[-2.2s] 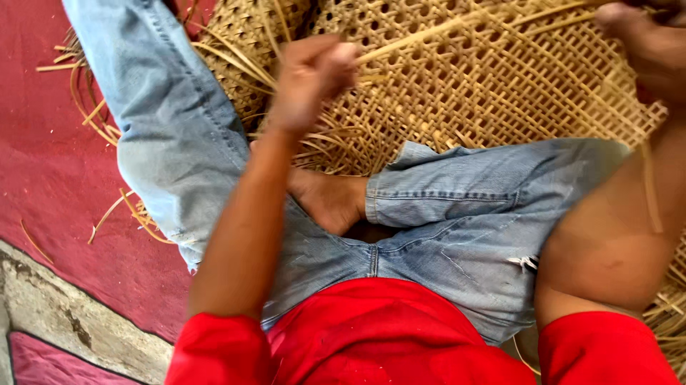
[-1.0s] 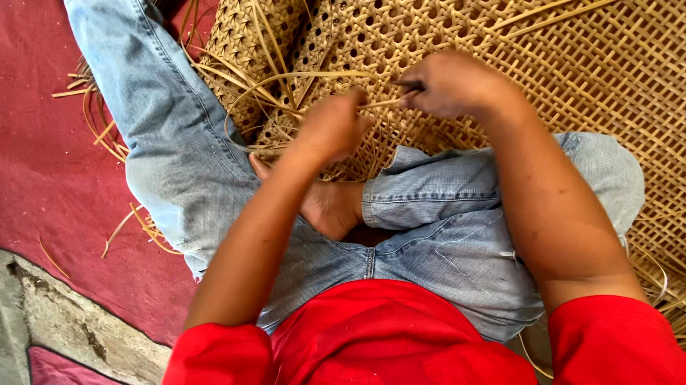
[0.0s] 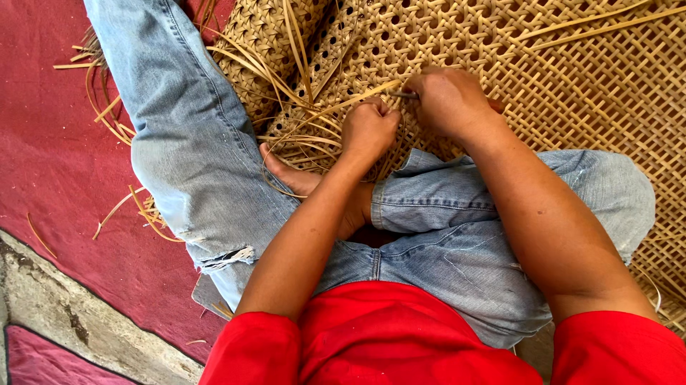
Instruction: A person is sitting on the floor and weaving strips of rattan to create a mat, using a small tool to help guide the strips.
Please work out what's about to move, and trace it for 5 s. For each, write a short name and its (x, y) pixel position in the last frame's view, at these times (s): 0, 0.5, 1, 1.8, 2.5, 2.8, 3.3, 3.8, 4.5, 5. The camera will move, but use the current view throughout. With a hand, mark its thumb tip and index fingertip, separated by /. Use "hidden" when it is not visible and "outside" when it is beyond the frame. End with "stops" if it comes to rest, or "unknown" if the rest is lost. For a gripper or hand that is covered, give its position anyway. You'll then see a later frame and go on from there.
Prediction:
red-handled weaving tool: (450, 99) (522, 86) (500, 70) (507, 66) (450, 61) (464, 54) (475, 77) (527, 58) (478, 53) (475, 88)
long rattan strip: (394, 103) (392, 101) (396, 97) (394, 97) (419, 79) (429, 87) (412, 99) (415, 95) (440, 73) (427, 78)
left hand: (394, 115)/(390, 127) (389, 112)/(391, 121) (391, 107)/(394, 117) (388, 112)/(388, 122) (395, 111)/(396, 86) (415, 99)/(411, 102) (411, 109)/(400, 122) (410, 103)/(408, 119) (381, 110)/(382, 86) (379, 116)/(376, 112)
right hand: (415, 98)/(408, 98) (417, 68)/(445, 74) (413, 74)/(431, 78) (424, 71)/(433, 81) (435, 77)/(440, 84) (445, 76)/(445, 85) (419, 88)/(453, 76) (450, 66)/(457, 63) (477, 57)/(470, 63) (512, 31)/(493, 16)

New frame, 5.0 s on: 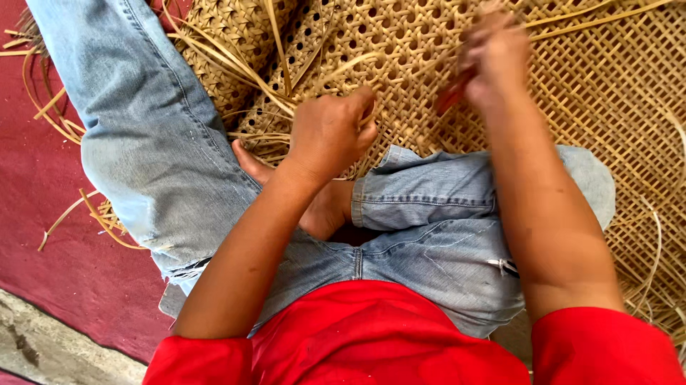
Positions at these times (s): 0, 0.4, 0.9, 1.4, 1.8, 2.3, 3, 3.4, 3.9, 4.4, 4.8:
red-handled weaving tool: (457, 88) (619, 77) (449, 66) (564, 85) (611, 35) (496, 58) (451, 52) (450, 55) (451, 55) (547, 77) (554, 65)
long rattan strip: (413, 77) (496, 60) (396, 89) (499, 52) (495, 73) (454, 84) (426, 86) stops
left hand: (366, 115)/(364, 111) (384, 87)/(380, 83) (392, 91)/(389, 87) (413, 94)/(424, 63) (435, 105)/(391, 115) (432, 120)/(425, 98) (403, 106)/(403, 115) (416, 113)/(412, 119) (422, 116)/(418, 125) (412, 110)/(416, 115) (412, 109)/(410, 116)
right hand: (492, 33)/(474, 17) (591, 20)/outside (438, 79)/(431, 80) (642, 3)/(652, 39) (563, 50)/(573, 53) (483, 75)/(476, 78) (444, 75)/(448, 78) (423, 93)/(455, 85) (425, 92)/(459, 81) (479, 71)/(473, 73) (460, 62)/(468, 70)

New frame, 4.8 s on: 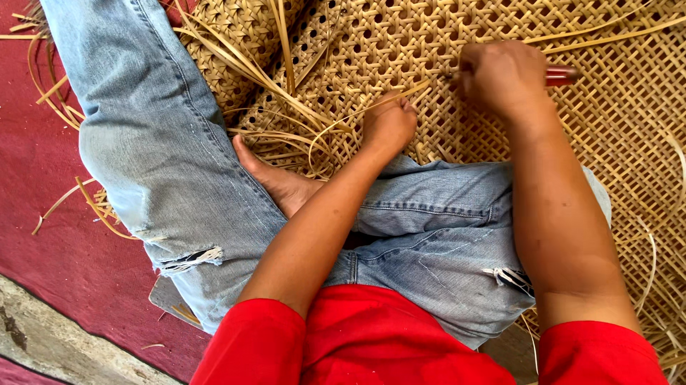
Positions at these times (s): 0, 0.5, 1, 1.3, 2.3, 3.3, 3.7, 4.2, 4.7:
red-handled weaving tool: (551, 76) (500, 52) (511, 38) (515, 48) (506, 74) (522, 67) (561, 36) (503, 101) (680, 81)
long rattan strip: (420, 95) (456, 71) (457, 66) (470, 57) (438, 96) (447, 81) (491, 66) (411, 113) (532, 65)
left hand: (408, 113)/(406, 119) (416, 114)/(424, 99) (440, 102)/(434, 111) (452, 100)/(456, 66) (432, 110)/(424, 128) (436, 92)/(438, 117) (400, 113)/(400, 98) (445, 179)/(437, 173) (425, 81)/(420, 81)
right hand: (458, 69)/(466, 77) (477, 63)/(481, 73) (474, 58)/(488, 44) (475, 51)/(471, 67) (442, 88)/(481, 80) (471, 74)/(493, 67) (528, 48)/(541, 58) (530, 22)/(539, 45) (643, 22)/(660, 21)

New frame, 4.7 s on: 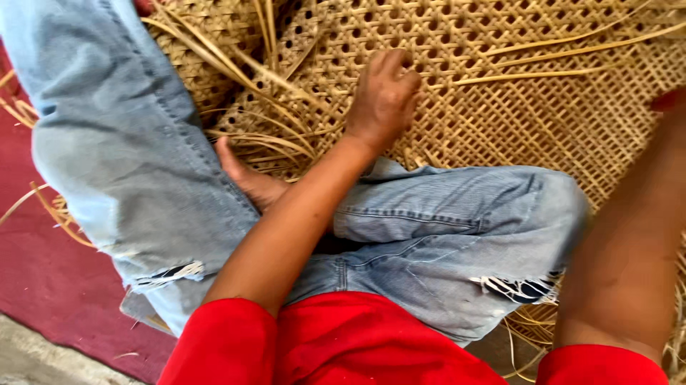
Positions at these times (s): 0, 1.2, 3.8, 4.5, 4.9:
red-handled weaving tool: (667, 101) (569, 49) (467, 135) hidden hidden
long rattan strip: (525, 76) (503, 79) (523, 75) stops
long rattan strip: hidden hidden (86, 108) (28, 168) (238, 131)
left hand: (417, 87)/(411, 87) (332, 141)/(331, 132) (320, 192)/(241, 46) (159, 54)/(161, 39) (309, 154)/(318, 141)
right hand: (634, 39)/(651, 39) (522, 55)/(538, 41) (418, 112)/(426, 118) (255, 201)/(268, 120) (188, 222)/(197, 199)

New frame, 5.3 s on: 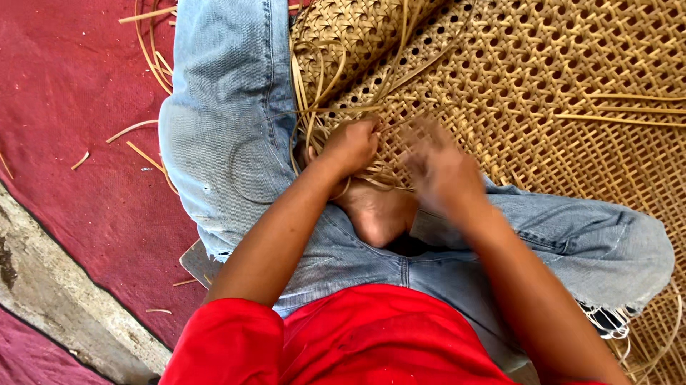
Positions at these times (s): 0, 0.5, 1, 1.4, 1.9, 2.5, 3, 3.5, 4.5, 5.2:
red-handled weaving tool: hidden hidden (404, 111) (482, 111) (450, 116) (471, 91) (474, 102) (475, 94) (414, 101) (456, 132)
long rattan strip: (311, 111) (377, 112) (381, 96) (375, 97) (373, 102) (374, 99) (376, 96) (374, 96) (370, 69) (394, 95)
left hand: (375, 135)/(375, 133) (385, 140)/(389, 136) (386, 133)/(383, 129) (368, 118)/(365, 126) (368, 123)/(362, 133) (371, 122)/(365, 131) (375, 116)/(369, 121) (371, 120)/(365, 121) (385, 115)/(384, 111) (391, 122)/(389, 124)
right hand: (397, 166)/(407, 162) (410, 148)/(410, 141) (393, 130)/(399, 127) (405, 108)/(423, 112) (383, 135)/(398, 134) (390, 102)/(408, 109) (402, 106)/(413, 114) (399, 105)/(411, 108) (404, 110)/(411, 112) (413, 126)/(418, 117)

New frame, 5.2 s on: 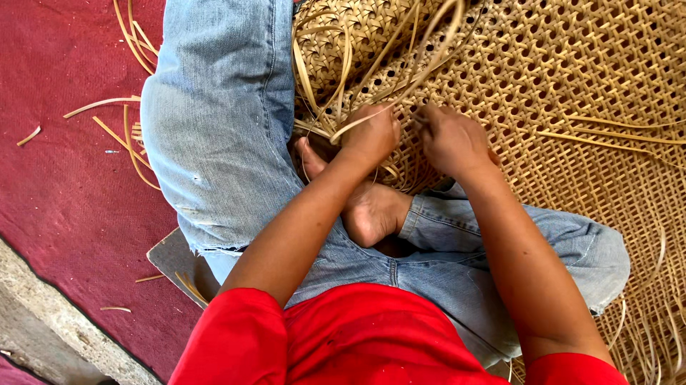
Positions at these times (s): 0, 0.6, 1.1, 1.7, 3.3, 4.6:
red-handled weaving tool: (461, 139) (500, 135) (501, 119) (475, 133) hidden hidden
long rattan strip: (402, 96) (379, 97) (376, 99) (400, 105) (480, 116) (542, 152)
left hand: (395, 123)/(392, 125) (390, 125)/(389, 126) (398, 120)/(394, 117) (393, 115)/(393, 113) (381, 117)/(379, 123) (399, 122)/(397, 114)
right hand: (420, 130)/(424, 121) (432, 116)/(437, 114) (429, 109)/(431, 112) (412, 117)/(420, 115) (553, 120)/(594, 100) (455, 125)/(468, 90)

